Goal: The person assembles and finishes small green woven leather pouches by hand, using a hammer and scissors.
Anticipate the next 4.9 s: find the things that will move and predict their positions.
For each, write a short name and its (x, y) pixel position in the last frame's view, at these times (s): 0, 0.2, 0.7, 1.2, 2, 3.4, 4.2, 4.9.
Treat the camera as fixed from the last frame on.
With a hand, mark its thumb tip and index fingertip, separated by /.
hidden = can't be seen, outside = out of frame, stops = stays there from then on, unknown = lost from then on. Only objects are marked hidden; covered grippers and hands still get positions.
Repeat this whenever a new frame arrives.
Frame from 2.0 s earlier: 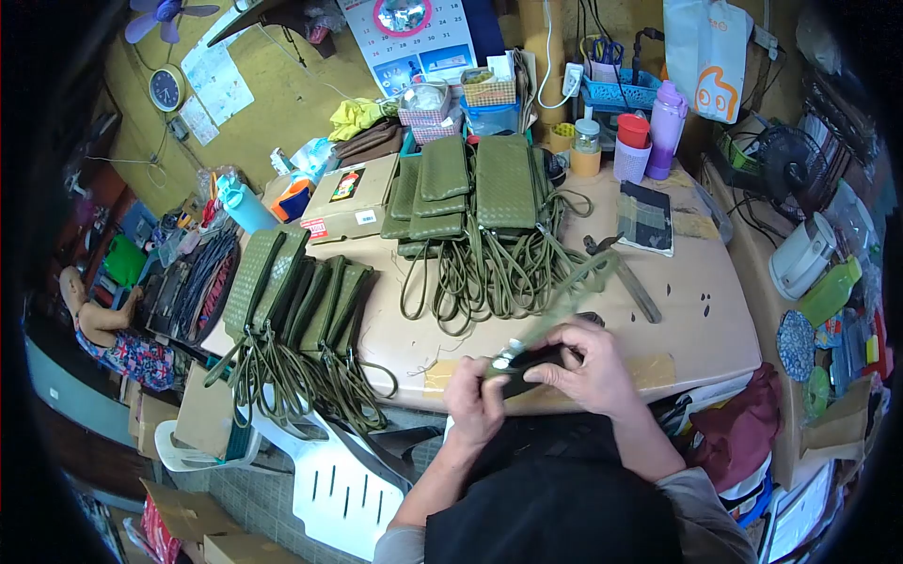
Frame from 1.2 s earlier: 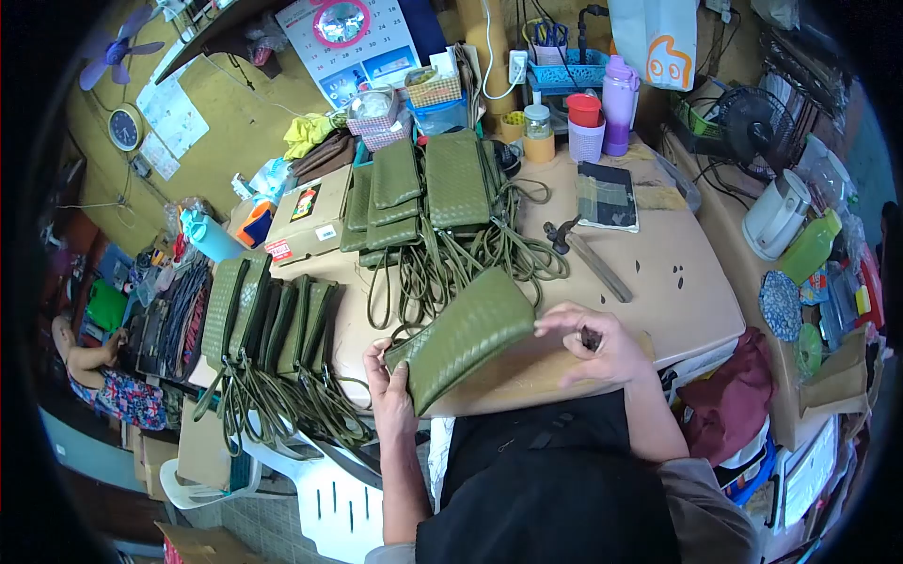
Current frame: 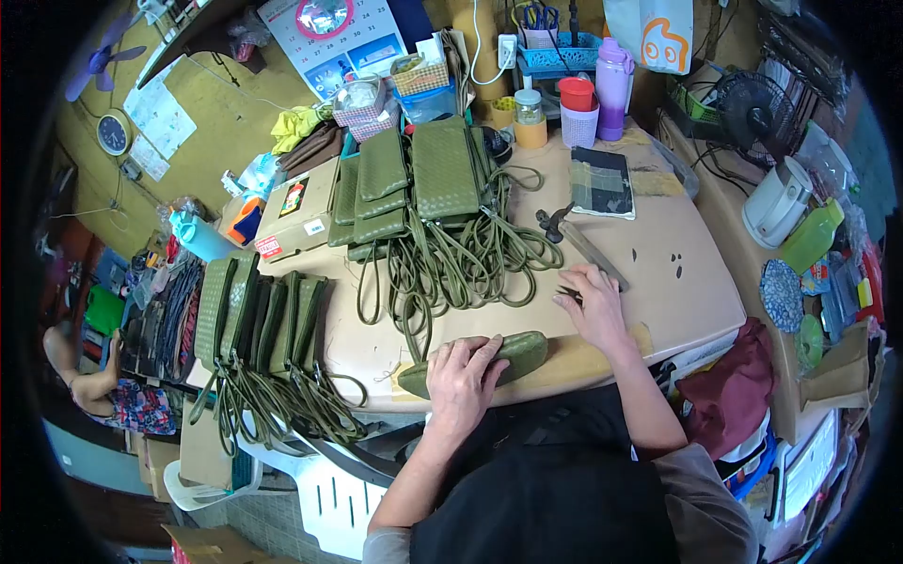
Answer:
green woven leather pouch with wrist strap: (480, 362) (483, 362) (511, 385) (524, 375) (558, 369) (565, 392) (500, 379) (563, 352)
left hand: (502, 365)/(498, 340) (504, 360)/(497, 338) (475, 356)/(475, 365) (513, 386)/(493, 338) (555, 421)/(552, 351) (521, 358)/(524, 345) (440, 308)/(436, 329) (500, 361)/(503, 334)
right hand: (560, 297)/(567, 281) (533, 345)/(531, 332) (531, 333)/(525, 329) (543, 410)/(514, 351) (549, 344)/(526, 340) (523, 343)/(525, 325) (510, 334)/(523, 292) (546, 329)/(513, 331)

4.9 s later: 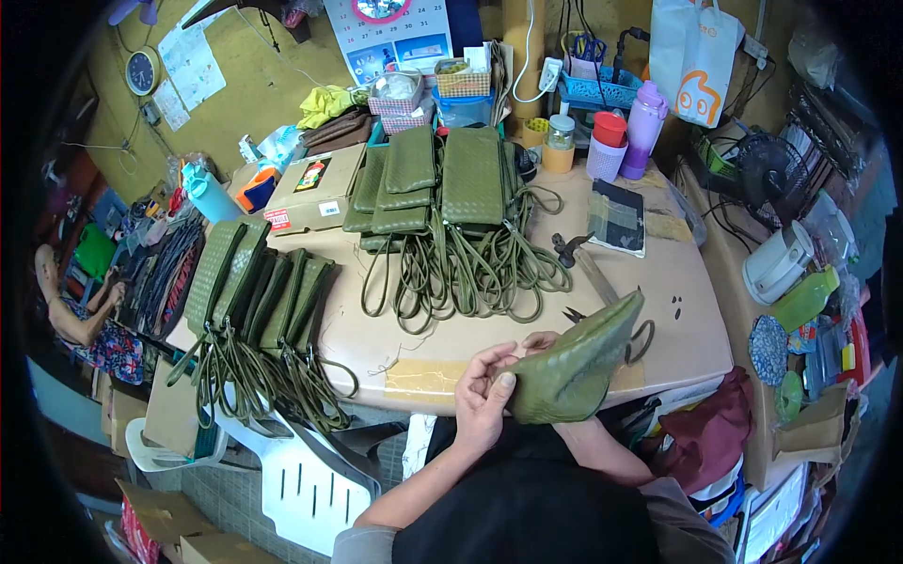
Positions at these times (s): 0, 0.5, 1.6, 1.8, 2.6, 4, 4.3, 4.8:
green woven leather pouch with wrist strap: (571, 371) (603, 347) (594, 397) (589, 376) (552, 379) (560, 403) (549, 427) (509, 379)
left hand: (512, 371)/(517, 346) (542, 393)/(542, 378) (553, 419)/(530, 376) (537, 389)/(530, 350) (510, 374)/(514, 359) (526, 385)/(516, 388) (518, 393)/(519, 400) (511, 364)/(489, 368)
right hand: (558, 348)/(524, 345) (567, 354)/(548, 337) (564, 389)/(536, 387) (563, 378)/(536, 371) (526, 392)/(514, 360) (540, 365)/(524, 347) (521, 396)/(507, 385) (496, 347)/(505, 350)

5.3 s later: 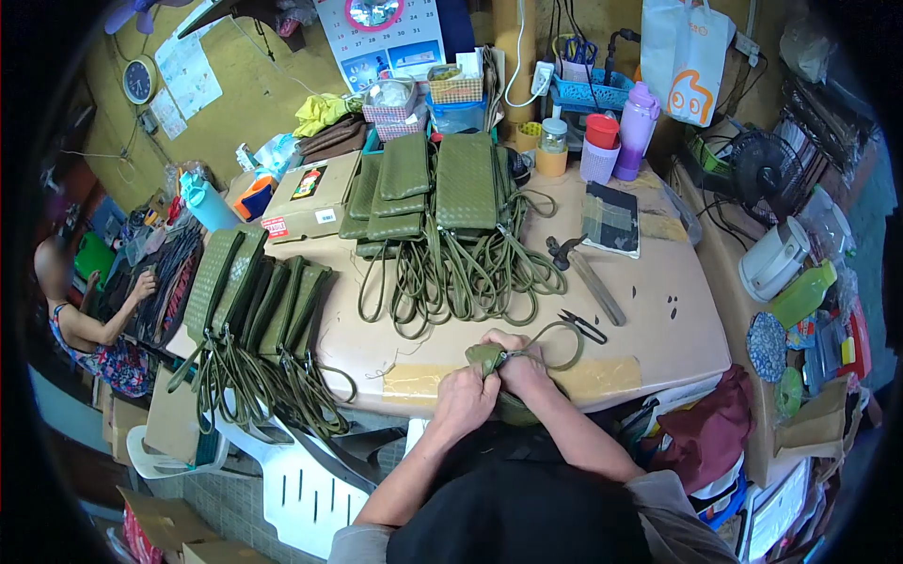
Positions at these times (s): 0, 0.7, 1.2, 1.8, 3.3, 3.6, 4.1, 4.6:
green woven leather pouch with wrist strap: (504, 384) (507, 391) (504, 389) (536, 395) (532, 389) (521, 399) (495, 417) (561, 356)
left hand: (492, 372)/(482, 380) (496, 377)/(479, 383) (488, 386)/(479, 368) (503, 370)/(498, 372) (484, 361)/(485, 358) (490, 369)/(485, 369) (453, 352)/(454, 340) (473, 363)/(480, 345)
right hand: (480, 354)/(484, 344) (484, 364)/(476, 352) (484, 366)/(478, 353) (520, 349)/(510, 332) (516, 346)/(503, 340) (504, 364)/(492, 353) (490, 370)/(495, 343) (527, 347)/(502, 332)

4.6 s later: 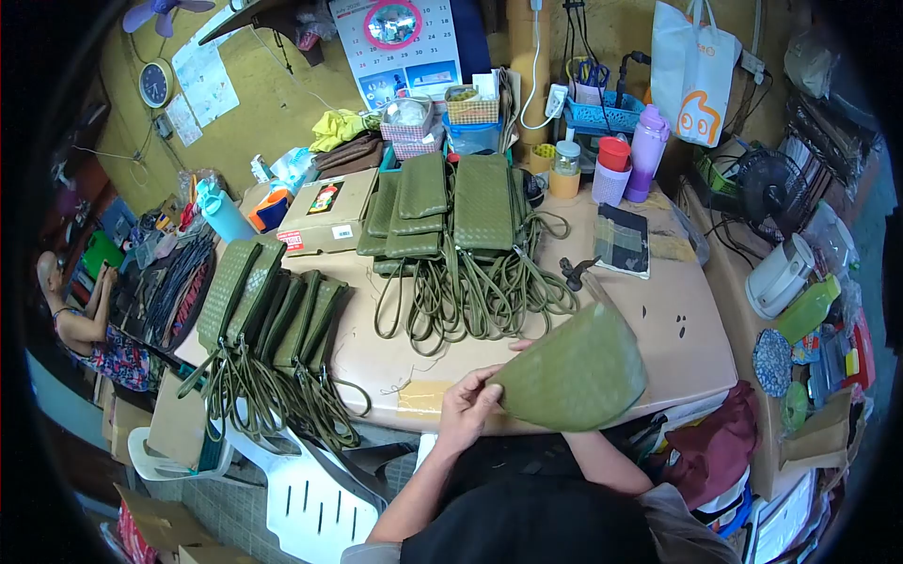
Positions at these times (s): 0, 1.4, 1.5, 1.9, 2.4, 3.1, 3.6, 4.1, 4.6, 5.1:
green woven leather pouch with wrist strap: (576, 374) (567, 383) (568, 389) (571, 422) (520, 418) (524, 425) (527, 428) (520, 409) (501, 382) (500, 383)
left hand: (491, 380)/(497, 362) (516, 398)/(513, 376) (517, 404)/(517, 390) (523, 431)/(507, 419) (488, 390)/(493, 384) (527, 402)/(502, 376) (517, 404)/(512, 394) (513, 398)/(502, 382) (509, 385)/(502, 368) (502, 381)/(501, 369)
right hand: (544, 364)/(519, 350) (562, 363)/(529, 351) (570, 364)/(529, 355) (556, 410)/(524, 404) (506, 417)/(495, 380) (530, 385)/(526, 379) (533, 386)/(532, 382) (542, 377)/(547, 378) (541, 376)/(539, 362) (534, 376)/(536, 363)

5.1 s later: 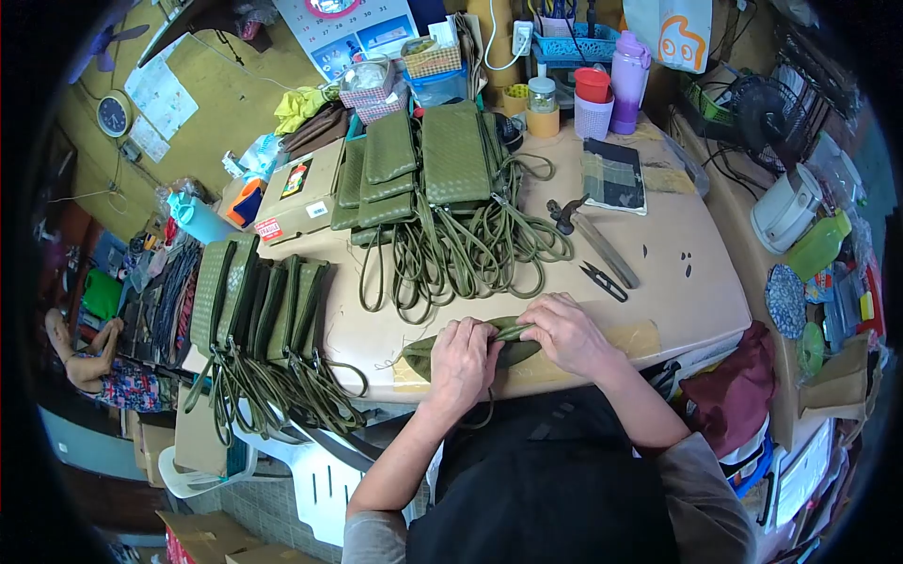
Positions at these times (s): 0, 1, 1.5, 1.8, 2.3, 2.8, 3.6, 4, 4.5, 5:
green woven leather pouch with wrist strap: (491, 347) (487, 324) (453, 351) (454, 360) (443, 363) (445, 358) (452, 370) (454, 370) (466, 373) (472, 381)
left hand: (494, 344)/(489, 331) (485, 371)/(487, 372) (477, 361)/(482, 346) (484, 367)/(484, 351) (488, 367)/(483, 347) (471, 361)/(466, 343) (468, 367)/(462, 348) (474, 364)/(469, 349) (468, 365)/(461, 347) (467, 364)/(468, 351)
right hand: (527, 335)/(527, 321) (526, 324)/(526, 322) (499, 365)/(512, 347) (506, 371)/(523, 353) (513, 350)/(520, 343) (512, 360)/(519, 352) (504, 368)/(511, 358) (495, 364)/(498, 351) (505, 359)/(510, 352) (496, 363)/(504, 354)

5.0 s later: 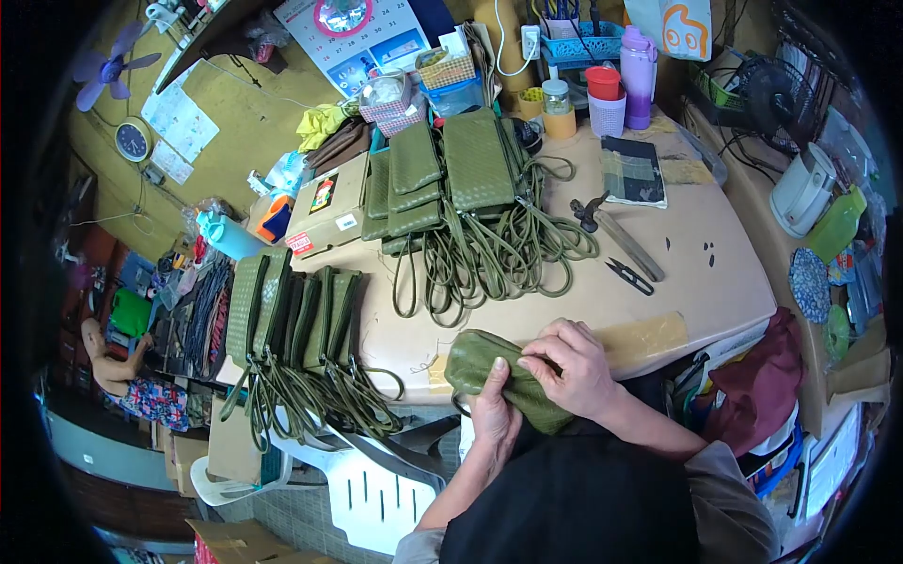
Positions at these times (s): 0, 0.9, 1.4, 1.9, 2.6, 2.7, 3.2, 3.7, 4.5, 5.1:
green woven leather pouch with wrist strap: (505, 378) (505, 367) (518, 377) (540, 386) (534, 386) (536, 387) (540, 390) (540, 368) (534, 376) (541, 385)
left hand: (499, 361)/(501, 350) (507, 377)/(498, 352) (494, 381)/(510, 351) (500, 388)/(526, 355) (503, 393)/(530, 352) (503, 396)/(530, 354) (517, 401)/(539, 353) (545, 399)/(536, 349) unknown
right hand: (527, 358)/(535, 350) (535, 346)/(539, 338) (531, 340)/(530, 338) (544, 339)/(538, 337) (547, 340)/(539, 332) (548, 338)/(538, 334) (549, 344)/(545, 343) (560, 311)/(563, 310) (551, 339)/(570, 327) (547, 351)/(549, 346)

